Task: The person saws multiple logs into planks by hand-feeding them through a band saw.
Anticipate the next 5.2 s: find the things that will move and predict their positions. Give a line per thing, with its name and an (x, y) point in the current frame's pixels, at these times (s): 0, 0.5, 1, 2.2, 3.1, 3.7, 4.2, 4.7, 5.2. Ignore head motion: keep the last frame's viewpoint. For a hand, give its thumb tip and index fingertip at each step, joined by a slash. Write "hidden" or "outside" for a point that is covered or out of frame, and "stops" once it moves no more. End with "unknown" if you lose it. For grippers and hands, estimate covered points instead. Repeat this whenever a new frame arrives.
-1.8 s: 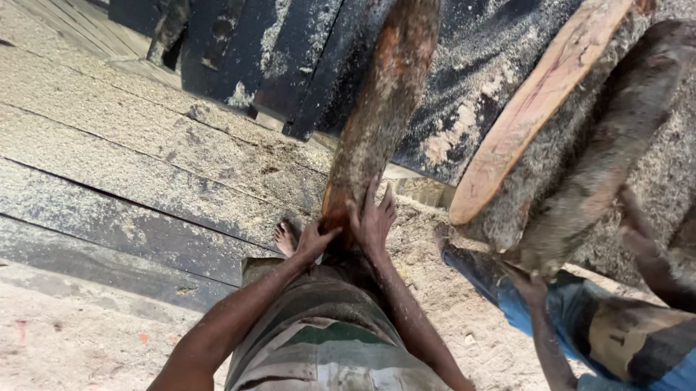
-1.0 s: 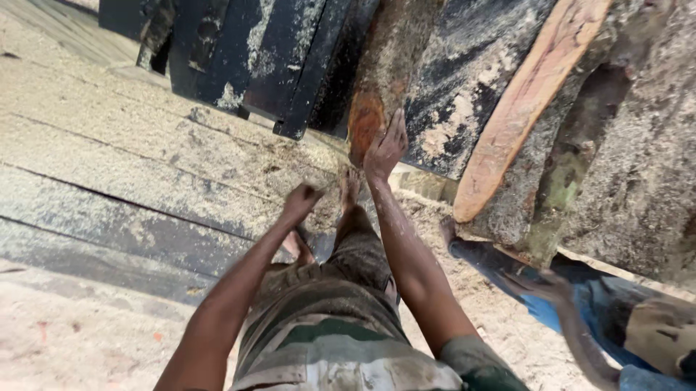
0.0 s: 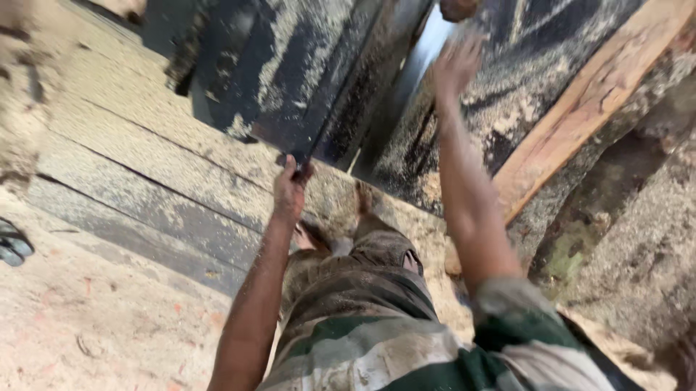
brown bark log with reddish tapered end: (459, 9) (459, 9) (465, 119) (364, 72) (373, 68) (416, 35) (416, 35) (416, 35) hidden
rough bark log with orange sawn face: (587, 119) (587, 119) (587, 119) (587, 119) (587, 119) (520, 164) (529, 140) (486, 123) (440, 138)
left hand: (287, 157)/(301, 157) (300, 229)/(295, 234) (302, 236)/(300, 234) (312, 159)/(312, 161) (335, 171)/(334, 180) (471, 264)/(454, 253) (479, 235)/(470, 229) (464, 238)/(441, 214) (346, 246)/(349, 239)
right hand: (447, 43)/(479, 33) (391, 139)/(391, 126) (417, 141)/(472, 137) (338, 117)/(376, 94) (359, 145)/(380, 120) (502, 233)/(531, 227) (485, 187)/(535, 201) (477, 221)/(477, 214) (401, 232)/(418, 217)

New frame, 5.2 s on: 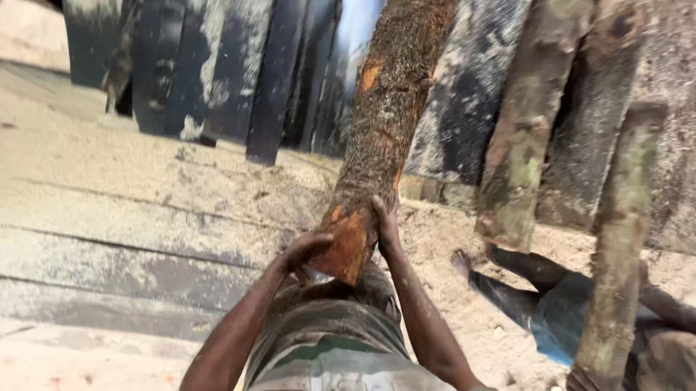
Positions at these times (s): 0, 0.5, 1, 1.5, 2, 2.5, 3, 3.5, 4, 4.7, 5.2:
rough bark log with orange sawn face: (386, 119) (326, 199) (324, 171) (331, 156) (348, 50) (326, 3) (319, 20) (315, 9) outside outside outside
long dark saw guide bar: (277, 76) (277, 76) (277, 76) (277, 76) (277, 76) (277, 76) (277, 76) (277, 76) (277, 76) (256, 59) (248, 122)
left hand: (331, 238)/(333, 235) (289, 345)/(288, 310) (283, 300)/(283, 281) (286, 275)/(291, 254) (323, 178)/(301, 162) (301, 99)/(280, 98) (279, 124)/(267, 85) (268, 90)/(265, 48) (292, 39)/(278, 8) (226, 153)/(239, 157) (232, 237)/(200, 238)
right hand: (377, 202)/(389, 188) (323, 296)/(340, 273) (319, 264)/(332, 245) (333, 232)/(359, 215) (366, 118)/(378, 112) (353, 49)/(358, 51) (342, 86)/(360, 81) (340, 42)/(354, 43) outside outside (228, 180)/(242, 157)

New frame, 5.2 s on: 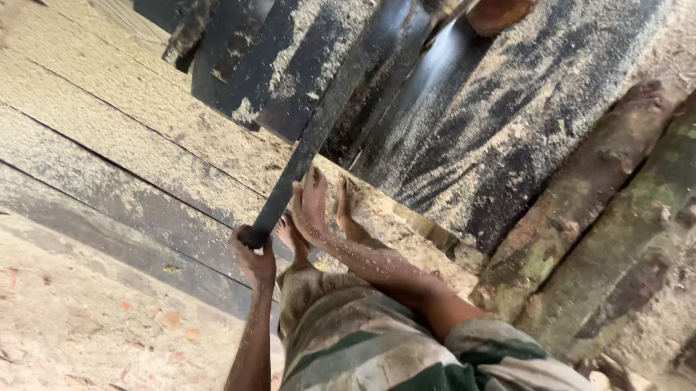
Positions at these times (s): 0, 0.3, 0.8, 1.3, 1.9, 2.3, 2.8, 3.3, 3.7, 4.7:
rough bark log with orange sawn face: (500, 13) (500, 13) (500, 13) (450, 170) (373, 198) (376, 174) (398, 146) (429, 94) (467, 46) (442, 91)
long dark saw guide bar: (321, 125) (332, 89) (381, 93) stops
left hand: (271, 232)/(243, 224) (306, 173)/(278, 159) (307, 249)/(297, 251) (402, 234)/(402, 224) (294, 298)/(285, 274) (305, 272)/(299, 255) (316, 261)/(303, 239) (353, 209)/(330, 184) (389, 158)/(384, 127) (381, 124)/(380, 115)
right hand: (296, 181)/(311, 161) (343, 94)/(347, 86) (328, 273)/(327, 241) (445, 214)/(411, 204) (362, 229)/(374, 216) (374, 207)/(389, 199) (387, 180)/(412, 179) (423, 131)/(442, 139) (414, 117)/(441, 122) (388, 150)/(413, 152)

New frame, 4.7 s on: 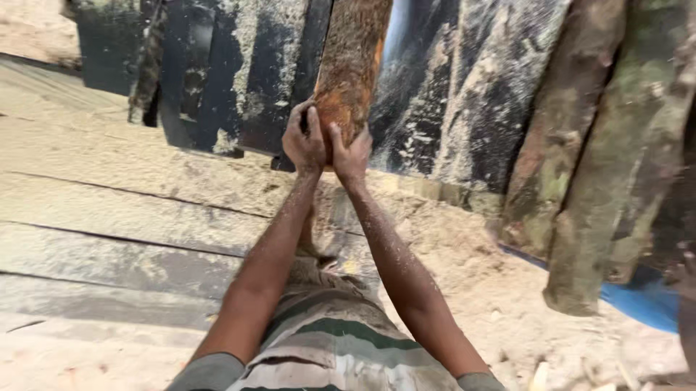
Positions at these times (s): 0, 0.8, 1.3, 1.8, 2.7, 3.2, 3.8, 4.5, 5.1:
rough bark log with orange sawn face: (353, 60) (375, 16) hidden hidden outside outside outside (491, 127) (352, 189)
long dark saw guide bar: (308, 65) (308, 65) (308, 65) (324, 61) (349, 54) (313, 210) (318, 72) (295, 89) (295, 89)
left hand: (310, 110)/(309, 103) (340, 10)/(339, 12) unknown
right hand: (333, 132)/(363, 126) (383, 35)/(389, 40) (432, 112)/(455, 93) (428, 127)/(450, 108) (455, 178)/(491, 180) (308, 231)/(324, 206) (343, 71)/(354, 53) (442, 148)/(478, 143) (338, 237)/(355, 220)

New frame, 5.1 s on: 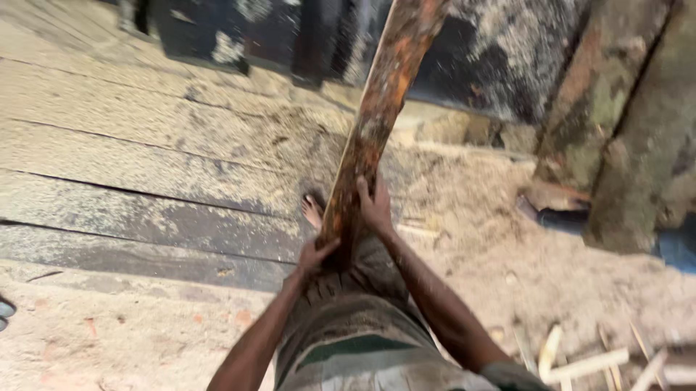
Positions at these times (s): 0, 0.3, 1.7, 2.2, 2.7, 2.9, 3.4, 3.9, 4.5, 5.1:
rough bark log with orange sawn face: (375, 119) (332, 88) outside hidden hidden hidden hidden hidden hidden hidden
slender green mossy log: (650, 136) (650, 136) (650, 136) (650, 136) (592, 135) (568, 112) (462, 77) (451, 76) (379, 148) (380, 146)
left hand: (338, 239)/(336, 232) (322, 202)/(324, 201) (333, 37)/(346, 55) (372, 38)/(364, 10) (445, 177)/(437, 159) (514, 237)/(499, 211) (445, 189)/(413, 166) (448, 191)/(436, 176) (371, 286)/(363, 261) (371, 265)/(358, 238)
right hand: (361, 176)/(377, 159) (336, 130)/(350, 113) (378, 66)/(380, 45) (480, 261)/(476, 258) (598, 250)/(548, 229) (548, 245)/(523, 224) (461, 208)/(460, 195) (419, 155)/(462, 138) (361, 265)/(356, 247) (356, 248)/(375, 223)

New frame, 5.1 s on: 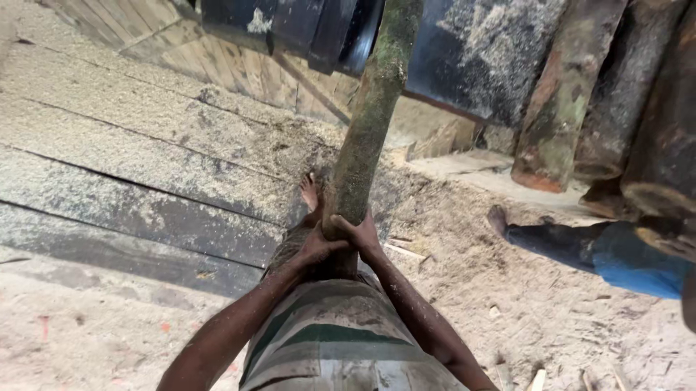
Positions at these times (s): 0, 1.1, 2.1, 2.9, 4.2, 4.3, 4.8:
slender green mossy log: (370, 125) (394, 20) outside outside (409, 116) (399, 131) (373, 145)
left hand: (348, 245)/(337, 220) (371, 152)/(361, 136) (425, 11)/outside (346, 123)/(336, 124) (380, 215)/(350, 183) (373, 249)/(354, 222) (345, 272)/(335, 249)
right hand: (335, 220)/(356, 203) (358, 118)/(382, 99) outside outside (370, 149)/(423, 120) (361, 178)/(407, 152) (355, 222)/(376, 204)

